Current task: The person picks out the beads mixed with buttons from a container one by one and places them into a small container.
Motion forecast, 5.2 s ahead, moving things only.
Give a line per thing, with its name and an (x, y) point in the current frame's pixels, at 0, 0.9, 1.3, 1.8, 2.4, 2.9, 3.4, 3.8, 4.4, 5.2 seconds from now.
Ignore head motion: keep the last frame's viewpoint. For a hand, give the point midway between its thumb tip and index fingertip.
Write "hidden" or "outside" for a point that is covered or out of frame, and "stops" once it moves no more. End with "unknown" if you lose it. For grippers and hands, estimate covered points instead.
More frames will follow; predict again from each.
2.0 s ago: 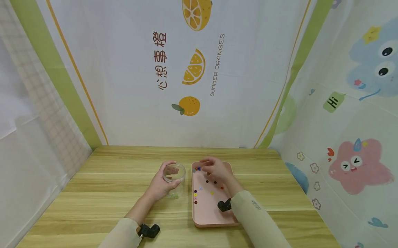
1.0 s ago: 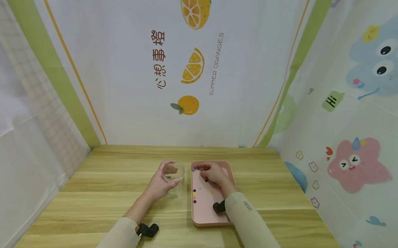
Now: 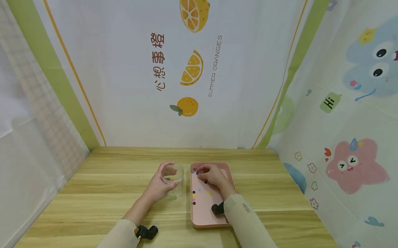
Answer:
dark blue bead: (198, 173) (199, 171) (200, 169) (201, 166) (203, 162) (204, 161) (200, 157) (195, 156) (188, 156) (179, 162)
right hand: (194, 174) (195, 172) (197, 171) (197, 168) (200, 163) (200, 160) (196, 159) (192, 157) (185, 158) (175, 163)

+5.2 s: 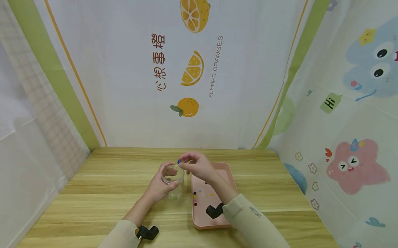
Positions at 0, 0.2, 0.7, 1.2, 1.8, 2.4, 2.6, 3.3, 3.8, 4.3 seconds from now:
dark blue bead: (179, 162) (178, 163) (173, 179) (167, 196) stops
right hand: (176, 163) (175, 164) (175, 165) (184, 160) (192, 162) (197, 163) (198, 163) (195, 166) (190, 170) (190, 174)

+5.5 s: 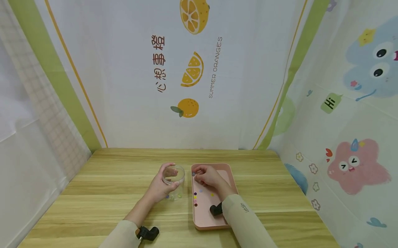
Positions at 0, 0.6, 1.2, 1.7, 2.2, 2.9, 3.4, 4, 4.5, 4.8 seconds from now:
gray-blue bead: (193, 174) (194, 177) (195, 174) (197, 170) (201, 165) (201, 160) (198, 157) (192, 156) (186, 157) (184, 158)
right hand: (191, 176) (191, 179) (191, 175) (194, 170) (197, 165) (198, 161) (195, 158) (188, 158) (183, 160) (181, 160)

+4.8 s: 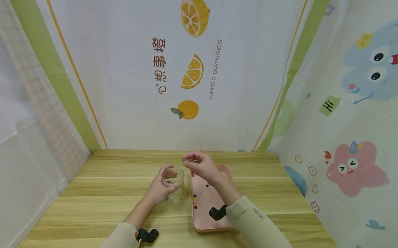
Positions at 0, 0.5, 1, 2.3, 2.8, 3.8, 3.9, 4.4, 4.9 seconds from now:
gray-blue bead: (184, 160) (180, 164) (177, 166) (176, 199) stops
right hand: (180, 162) (177, 165) (173, 169) (181, 164) (188, 163) (201, 165) (201, 166) (198, 169) (195, 172)

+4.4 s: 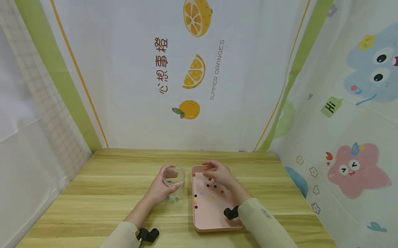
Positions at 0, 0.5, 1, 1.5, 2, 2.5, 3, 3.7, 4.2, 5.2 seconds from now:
orange-brown bead: (194, 175) (194, 175) (194, 175) (194, 175) (193, 174) (193, 174) (193, 174) (193, 173) (194, 171) (199, 158)
right hand: (199, 169) (196, 171) (192, 174) (191, 176) (190, 176) (190, 176) (190, 176) (190, 174) (191, 169) (195, 160)

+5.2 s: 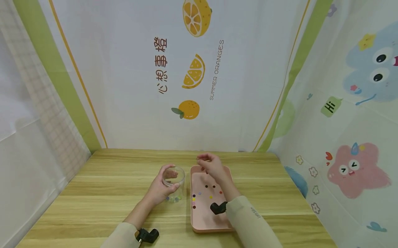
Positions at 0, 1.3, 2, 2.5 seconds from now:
orange-brown bead: (198, 158) (191, 156) (183, 161) (178, 165)
right hand: (195, 160) (188, 157) (180, 163) (175, 167)

